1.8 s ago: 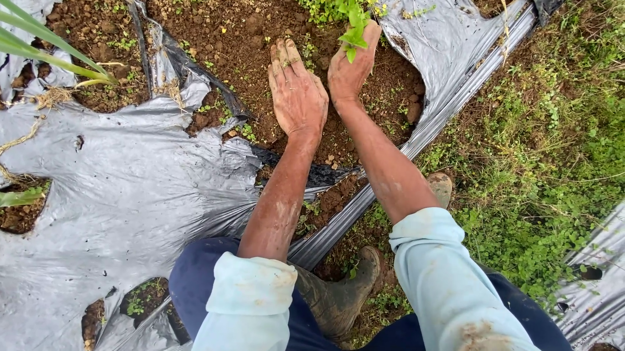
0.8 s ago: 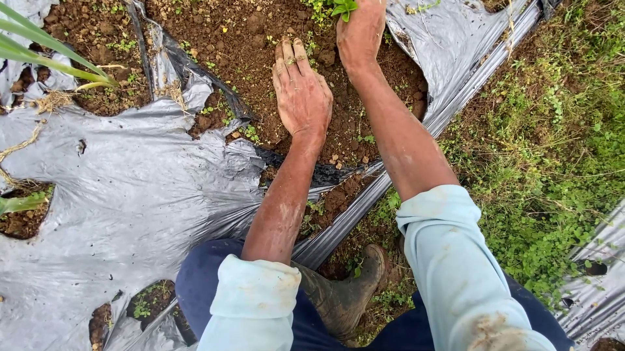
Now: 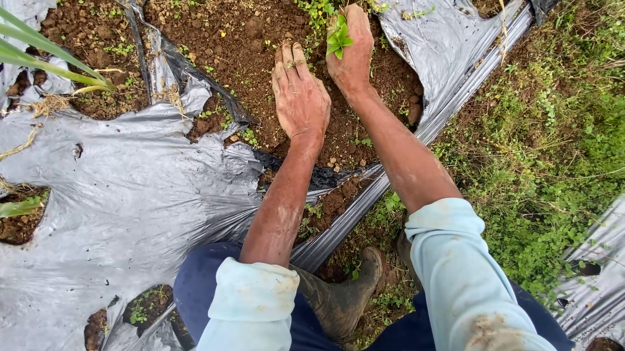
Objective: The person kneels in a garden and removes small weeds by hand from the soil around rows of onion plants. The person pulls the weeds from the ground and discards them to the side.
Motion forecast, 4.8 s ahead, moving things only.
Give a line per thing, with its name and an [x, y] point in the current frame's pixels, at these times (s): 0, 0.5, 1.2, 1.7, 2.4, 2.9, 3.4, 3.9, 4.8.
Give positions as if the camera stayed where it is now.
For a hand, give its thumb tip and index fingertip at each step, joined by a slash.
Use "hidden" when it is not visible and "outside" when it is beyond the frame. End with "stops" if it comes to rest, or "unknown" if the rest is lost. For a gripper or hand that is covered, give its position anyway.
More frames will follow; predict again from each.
bunch of broad-leaved green weeds: [339, 39] [337, 13] [318, 37] [338, 46] [325, 15] [326, 11] [325, 20] [340, 30] [350, 5]
right hand: [333, 22]/[341, 7] [339, 10]/outside [311, 27]/outside [331, 38]/[339, 19] [325, 16]/outside [324, 16]/outside [325, 20]/outside [340, 18]/outside outside

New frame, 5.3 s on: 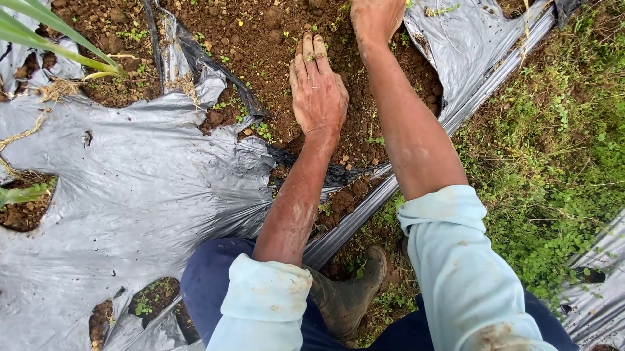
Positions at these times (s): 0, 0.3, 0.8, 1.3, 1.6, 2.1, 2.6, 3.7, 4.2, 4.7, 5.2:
bunch of broad-leaved green weeds: outside [367, 0] [365, 2] outside outside [331, 0] outside [363, 15] [373, 20] [338, 19] [337, 28]

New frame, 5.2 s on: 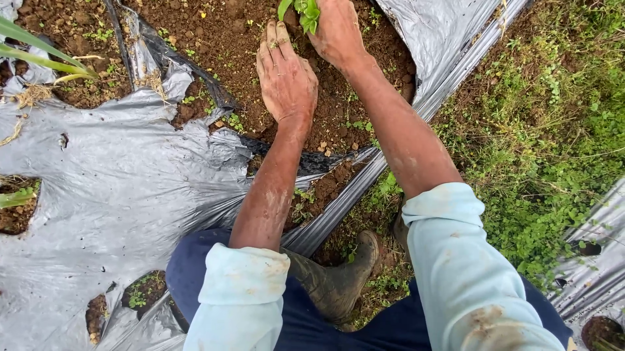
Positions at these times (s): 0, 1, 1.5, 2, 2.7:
bunch of broad-leaved green weeds: [306, 13] [375, 103] [337, 88] [436, 80] [540, 71]
left hand: [294, 57]/[276, 24] [220, 146]/[219, 142] [241, 108]/[239, 114] [307, 158]/[302, 157] [308, 167]/[309, 160]
right hand: [306, 26]/outside [362, 129]/[371, 105] [321, 101]/[316, 86] [337, 80]/[352, 58] [511, 104]/[541, 96]

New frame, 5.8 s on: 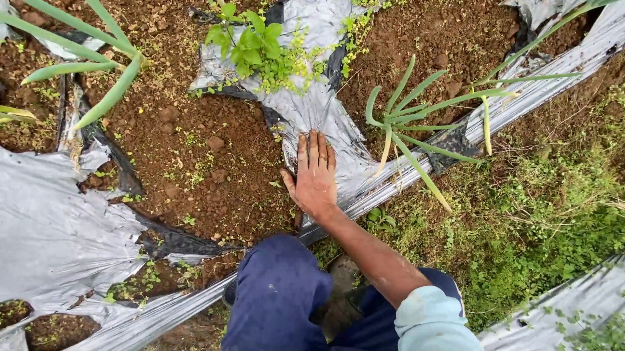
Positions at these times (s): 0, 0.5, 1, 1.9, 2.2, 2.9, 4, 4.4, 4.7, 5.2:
right hand: [280, 168]/[302, 133] [271, 163]/[291, 128] [270, 163]/[290, 127] [299, 59]/[300, 58] [307, 59]/[308, 60] [306, 44]/[311, 26] [289, 48]/[293, 48] [344, 39]/[344, 44] [302, 47]/[304, 33] [329, 23]/[327, 25]

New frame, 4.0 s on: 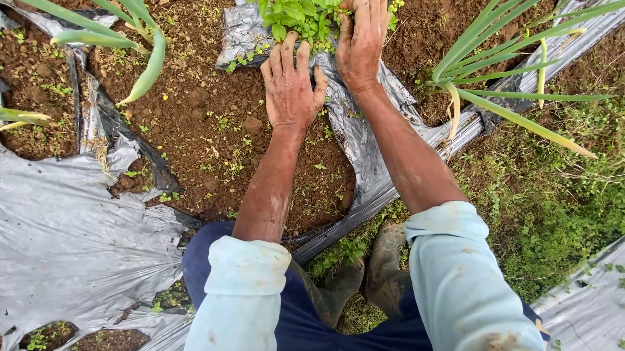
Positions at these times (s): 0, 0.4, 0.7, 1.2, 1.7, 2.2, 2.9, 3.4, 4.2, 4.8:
left hand: [317, 67]/[303, 42] [316, 67]/[303, 43] [316, 67]/[302, 43] [314, 67]/[300, 43] [316, 67]/[303, 43] [316, 67]/[301, 42] [313, 70]/[299, 41] [299, 71]/[275, 43] [292, 69]/[269, 44] [291, 69]/[268, 44]
right hand: [342, 8]/[345, 8] outside [354, 6]/outside outside [339, 13]/outside [338, 9]/[342, 4] [323, 36]/[324, 25] [318, 37]/[325, 23] [319, 50]/[320, 24] [311, 42]/[313, 8]

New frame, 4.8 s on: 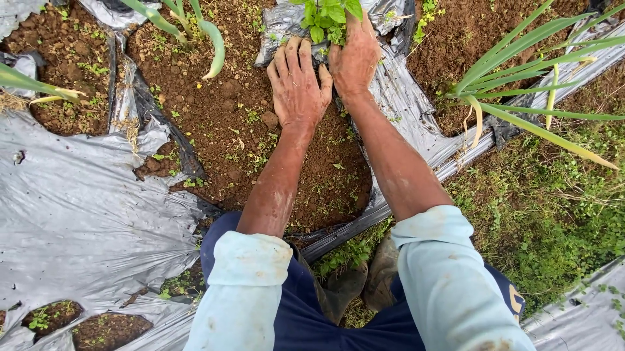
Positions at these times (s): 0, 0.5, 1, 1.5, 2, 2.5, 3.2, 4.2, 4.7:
bushy green weed clump: [327, 16] [330, 20] [324, 20] [308, 7] [308, 7] [313, 21] outside [371, 8] [366, 11]
right hand: [341, 42]/[349, 10] [350, 47]/[361, 10] [331, 35]/[349, 5] [335, 47]/[321, 12] [322, 56]/[323, 17] [321, 36]/[322, 17] outside/[409, 5] [346, 31]/[379, 4] [363, 42]/[375, 6]

